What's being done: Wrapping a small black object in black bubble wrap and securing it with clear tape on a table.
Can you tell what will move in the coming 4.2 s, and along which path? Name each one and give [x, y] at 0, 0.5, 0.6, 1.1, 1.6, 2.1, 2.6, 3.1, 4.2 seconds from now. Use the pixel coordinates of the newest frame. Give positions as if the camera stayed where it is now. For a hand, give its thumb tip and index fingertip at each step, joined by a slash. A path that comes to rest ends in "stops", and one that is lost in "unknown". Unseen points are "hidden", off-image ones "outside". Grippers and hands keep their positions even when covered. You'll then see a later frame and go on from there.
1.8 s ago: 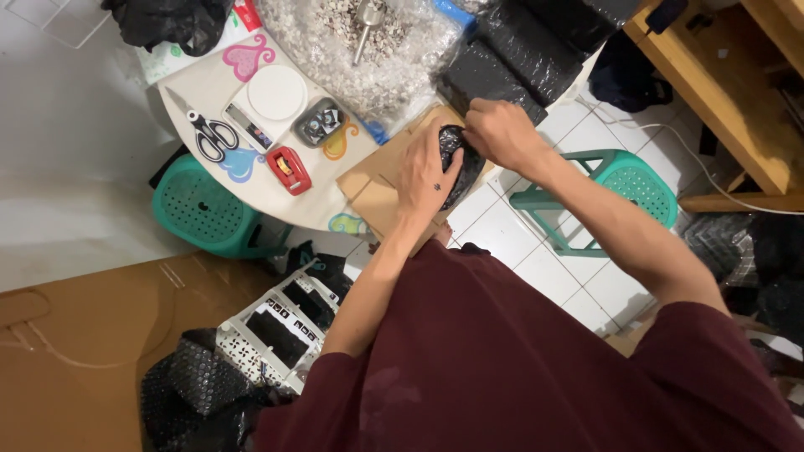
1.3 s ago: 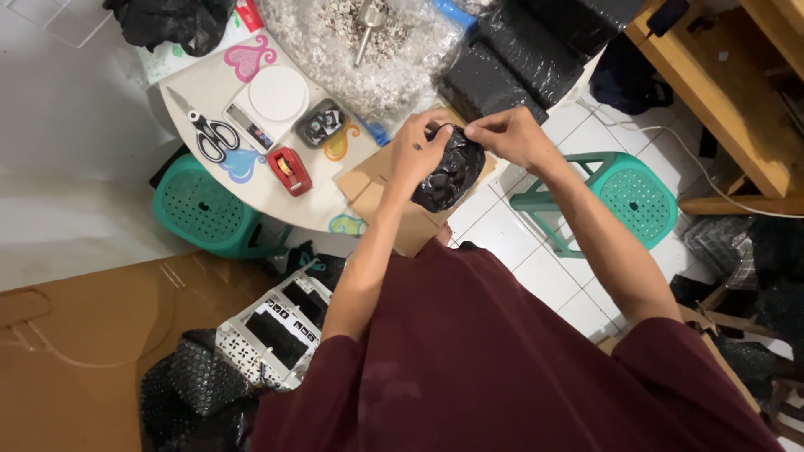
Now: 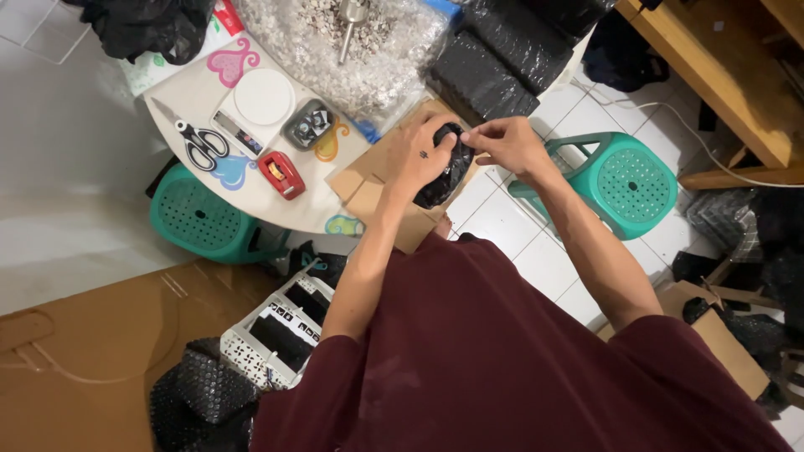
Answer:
black bubble-wrapped package: [443, 167] [446, 167] [447, 167] [445, 170] [442, 160] [441, 159] [441, 159] [434, 148] [448, 159]
left hand: [456, 137]/[460, 122] [450, 132]/[454, 129] [451, 132]/[455, 130] [456, 136]/[464, 131] [437, 121]/[439, 114] [439, 139]/[422, 117] [436, 136]/[421, 119] [417, 132]/[391, 129] [440, 171]/[388, 148]
right hand: [462, 138]/[470, 134] [460, 137]/[467, 137] [464, 140]/[472, 140] [471, 139]/[469, 144] [458, 154]/[466, 150] [441, 165]/[462, 126] [463, 136]/[461, 120] [474, 153]/[476, 151] [481, 151]/[488, 144]

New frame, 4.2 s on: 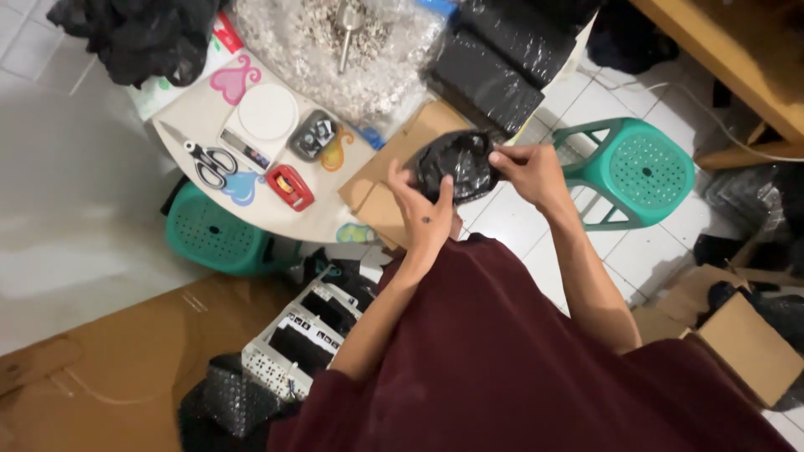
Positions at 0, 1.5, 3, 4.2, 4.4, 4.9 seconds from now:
black bubble-wrapped package: [456, 167] [463, 173] [461, 182] [452, 183] [452, 184] [462, 186]
left hand: [448, 180]/[395, 161] [484, 164]/[461, 140] [462, 149]/[463, 134] [462, 142]/[468, 138] [464, 152]/[470, 136] [463, 160]/[443, 141]
right hand: [489, 156]/[495, 148] [486, 149]/[487, 150] [480, 156]/[488, 150] [476, 161]/[479, 148] [476, 144]/[478, 138] [462, 154]/[457, 141]

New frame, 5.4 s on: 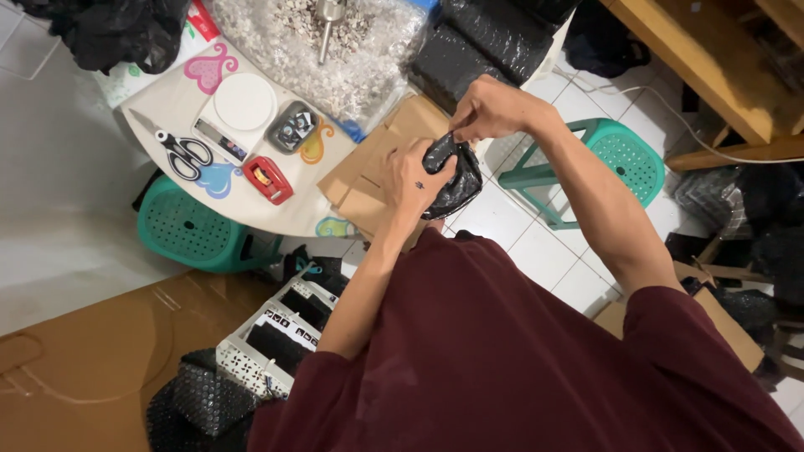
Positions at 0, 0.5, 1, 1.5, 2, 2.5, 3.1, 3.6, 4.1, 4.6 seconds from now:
left hand: [453, 156]/[437, 154] [460, 171]/[442, 168] [461, 173]/[444, 155] [459, 173]/[442, 162] [457, 168]/[436, 139] [457, 180]/[430, 142] [454, 168]/[421, 130] stops
right hand: [454, 138]/[449, 138] [462, 154]/[456, 155] [456, 147]/[452, 145] [455, 160]/[441, 151] [447, 147]/[448, 148] [443, 156]/[440, 151] [433, 158]/[423, 151] [425, 157]/[425, 142] [441, 153]/[431, 145] [444, 151]/[436, 144]

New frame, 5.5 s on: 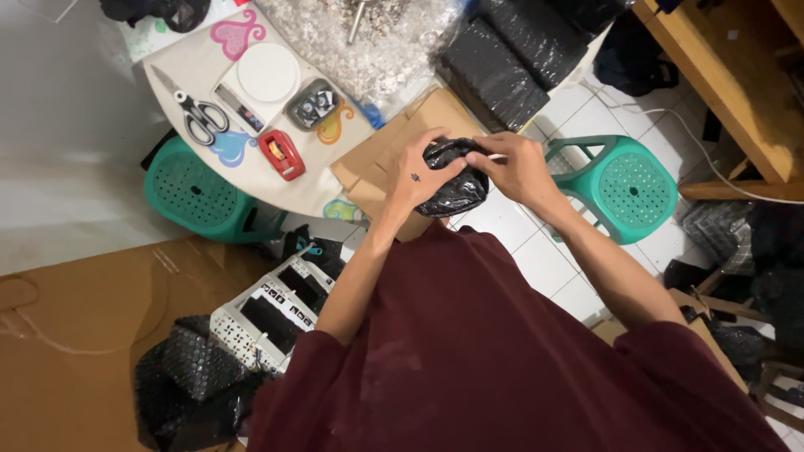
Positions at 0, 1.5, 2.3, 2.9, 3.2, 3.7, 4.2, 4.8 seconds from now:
black bubble-wrapped package: [452, 177] [423, 152] [424, 150] [420, 149] [421, 156] [433, 155] stops
left hand: [466, 164]/[448, 128] [429, 125]/[419, 111] [439, 132]/[413, 106] [435, 132]/[412, 110] [442, 135]/[412, 103] [437, 132]/[419, 118] [438, 134]/[417, 126] [438, 138]/[409, 120]
right hand: [468, 156]/[472, 137] [431, 113]/[431, 111] [419, 116]/[416, 107] [419, 105]/[419, 102] [431, 116]/[430, 107] [437, 125]/[431, 110] [442, 111]/[439, 101] [431, 119]/[426, 108]

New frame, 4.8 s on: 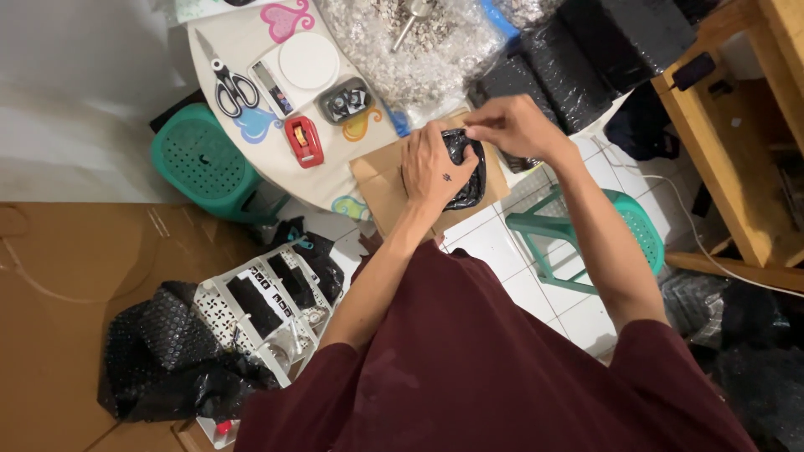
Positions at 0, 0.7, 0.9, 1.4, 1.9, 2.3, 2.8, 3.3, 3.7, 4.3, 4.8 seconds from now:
black bubble-wrapped package: [456, 169] [455, 170] [457, 169] [458, 170] [453, 169] [450, 170] [450, 171] [447, 166] [449, 149] [440, 110] [463, 121]
left hand: [467, 155]/[444, 132] [466, 152]/[444, 133] [469, 145]/[450, 133] [469, 137]/[468, 124] [452, 140]/[440, 111] [442, 141]/[443, 125] [433, 131]/[448, 125] [423, 160]/[416, 150] [369, 148]/[354, 131] [426, 158]/[382, 104] [429, 178]/[377, 98]
right hand: [466, 135]/[462, 124] [453, 133]/[450, 125] [476, 143]/[475, 140] [475, 144]/[483, 142] [473, 158]/[480, 129] [481, 156]/[477, 135] [468, 138]/[467, 125] [413, 198]/[470, 132] [490, 141]/[513, 116] [513, 118]/[476, 125] [494, 134]/[466, 118]

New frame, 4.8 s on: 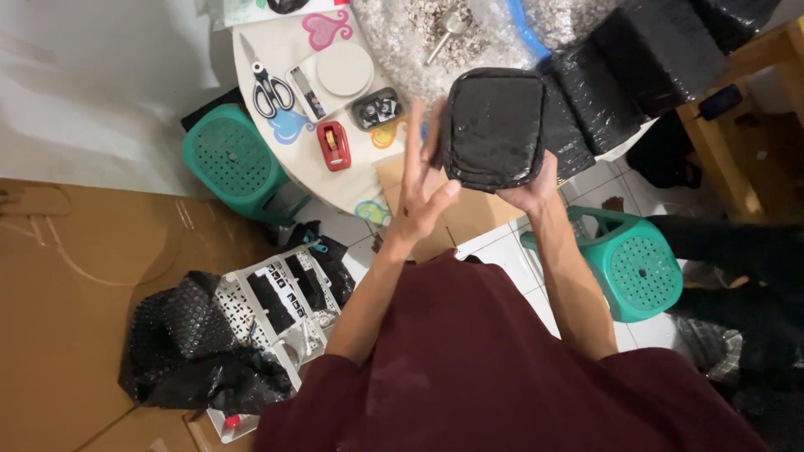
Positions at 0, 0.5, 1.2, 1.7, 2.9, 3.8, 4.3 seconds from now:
black bubble-wrapped package: [494, 129] [482, 160] [451, 163] [539, 133] [543, 124] [604, 89] [612, 95]
left hand: [462, 180]/[416, 101] [466, 186]/[449, 117] [464, 81]/[500, 135] [474, 172]/[507, 68] [547, 75]/[561, 87] [610, 55]/[524, 88] [606, 72]/[536, 65]
right hand: [521, 145]/[494, 129] [506, 140]/[468, 142] [494, 133]/[457, 157] [511, 159]/[490, 166] [631, 158]/[603, 154] [684, 133]/[631, 132] [676, 110]/[671, 123]

